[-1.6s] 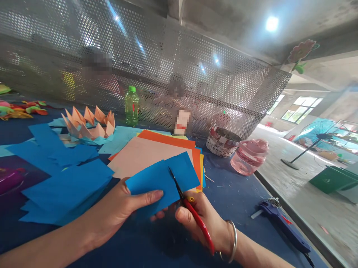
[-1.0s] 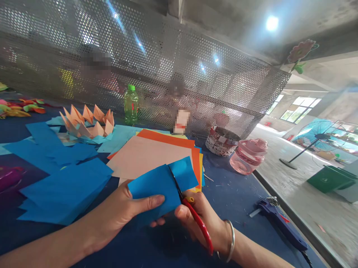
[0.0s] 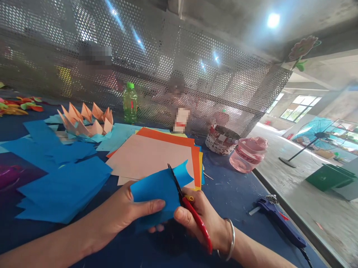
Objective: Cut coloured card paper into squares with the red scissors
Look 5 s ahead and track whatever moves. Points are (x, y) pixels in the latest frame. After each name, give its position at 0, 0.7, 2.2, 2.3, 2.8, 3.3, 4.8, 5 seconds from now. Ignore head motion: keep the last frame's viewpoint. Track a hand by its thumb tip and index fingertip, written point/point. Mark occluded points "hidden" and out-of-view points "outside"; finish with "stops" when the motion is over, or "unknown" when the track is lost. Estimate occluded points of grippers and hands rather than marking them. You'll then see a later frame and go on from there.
red and yellow handled scissors: (186, 202) (189, 197) (195, 187) (196, 185) (192, 185) (191, 187) (193, 187) (191, 189)
blue card squares: (157, 195) (157, 199) (163, 189) (161, 183) (160, 185) (164, 186) (163, 193) (161, 197)
small blue card offcut: (183, 173) (180, 158) stops
left hand: (172, 203)/(171, 195) (171, 198)/(175, 194) (169, 193)/(171, 188) (167, 187)/(169, 180) (167, 188)/(170, 178) (172, 192)/(174, 181) (169, 193)/(167, 194) (168, 196)/(159, 205)
right hand: (175, 213)/(178, 215) (179, 196)/(181, 208) (174, 198)/(189, 188) (176, 193)/(190, 184) (176, 191)/(186, 183) (177, 191)/(187, 187) (176, 194)/(189, 188) (174, 195)/(187, 189)

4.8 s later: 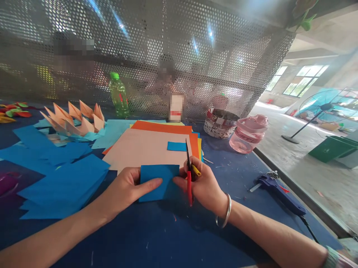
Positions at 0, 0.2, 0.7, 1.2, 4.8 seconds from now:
red and yellow handled scissors: (190, 173) (188, 175) (181, 178) (181, 178) (188, 173)
blue card squares: (159, 182) (158, 186) (147, 171) (146, 173) (149, 180)
left hand: (165, 181)/(164, 182) (165, 184)/(157, 194) (155, 163)/(160, 160) (154, 164)/(157, 156) (155, 172)/(163, 161)
right hand: (173, 182)/(186, 174) (170, 182)/(183, 176) (169, 178)/(175, 180) (170, 187)/(171, 185) (176, 168)/(186, 186)

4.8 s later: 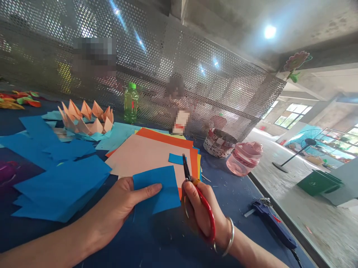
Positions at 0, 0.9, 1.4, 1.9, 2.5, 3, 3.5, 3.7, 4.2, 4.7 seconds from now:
red and yellow handled scissors: (194, 188) (222, 190) stops
blue card squares: (157, 190) (157, 208) (157, 236) (151, 204) (150, 188) (153, 181) (147, 178) (143, 170) (94, 136) (80, 178)
small blue card offcut: (176, 159) (177, 159) (117, 147) (67, 151) hidden hidden hidden hidden hidden hidden
left hand: (164, 182)/(170, 173) (171, 200)/(176, 182) (168, 241)/(166, 233) (158, 198)/(165, 194) (162, 184)/(159, 178) (164, 174)/(161, 179) (158, 178)/(153, 175) (151, 169)/(151, 163) (108, 137)/(107, 138) unknown
right hand: (184, 181)/(189, 201) (180, 162)/(181, 156) (126, 147)/(128, 152) (105, 141)/(104, 144) (199, 172)/(194, 174) (207, 176)/(205, 178) (205, 176)/(202, 177) (203, 177)/(197, 178) (196, 185)/(189, 189) (193, 190)/(187, 189)

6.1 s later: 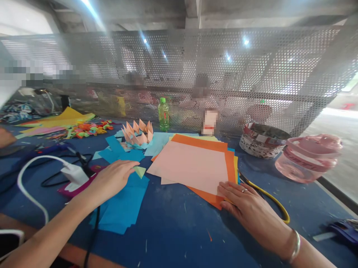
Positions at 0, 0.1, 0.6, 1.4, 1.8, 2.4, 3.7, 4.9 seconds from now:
peach card sheet: (190, 165) (190, 165) (190, 165) (195, 165) (196, 163) (207, 155) (211, 159) (217, 153)
stack of orange and multicoloured card sheets: (200, 144) (200, 144) (200, 144) (200, 146) (199, 148) (190, 164) (204, 160) (195, 157)
left hand: (135, 169)/(139, 164) (137, 168)/(143, 167) (135, 163)/(134, 167) (151, 162)/(153, 161) (167, 153)/(163, 149) (173, 142)/(173, 141) (170, 138)/(174, 134) (142, 165)/(136, 153)
right hand: (222, 201)/(216, 190) (222, 201)/(216, 190) (221, 203)/(217, 189) (228, 193)/(231, 197) (210, 201)/(212, 177) (226, 181)/(218, 171) (223, 182)/(220, 184) (230, 174)/(235, 185)

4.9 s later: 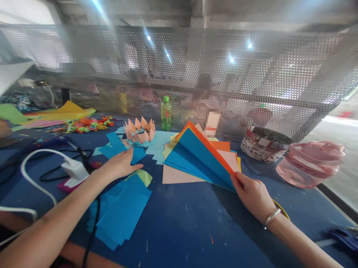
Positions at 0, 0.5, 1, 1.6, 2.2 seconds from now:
peach card sheet: (223, 155) (223, 156) (223, 155) (207, 143) (217, 134)
stack of orange and multicoloured card sheets: (197, 157) (198, 158) (198, 157) (201, 160) (204, 157)
bunch of blue card scraps: (130, 153) (129, 139) (131, 141) (135, 156) (122, 150)
peach card sheet: (178, 176) (178, 176) (178, 176) (178, 176) (187, 174)
left hand: (143, 163)/(137, 151) (130, 138)/(123, 140) (133, 142)/(128, 142) (144, 164)/(143, 155) (171, 150)/(170, 150)
right hand: (232, 176)/(237, 188) (233, 177)/(235, 187) (233, 177)/(234, 187) (239, 175)/(237, 178) (243, 174)/(243, 181)

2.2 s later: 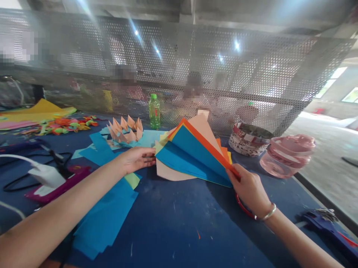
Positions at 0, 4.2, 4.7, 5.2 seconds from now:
peach card sheet: (204, 132) (199, 146) (197, 159) (207, 143)
right hand: (229, 170)/(229, 176) (224, 175)/(225, 180) (220, 179)/(216, 181) (236, 165)/(232, 165)

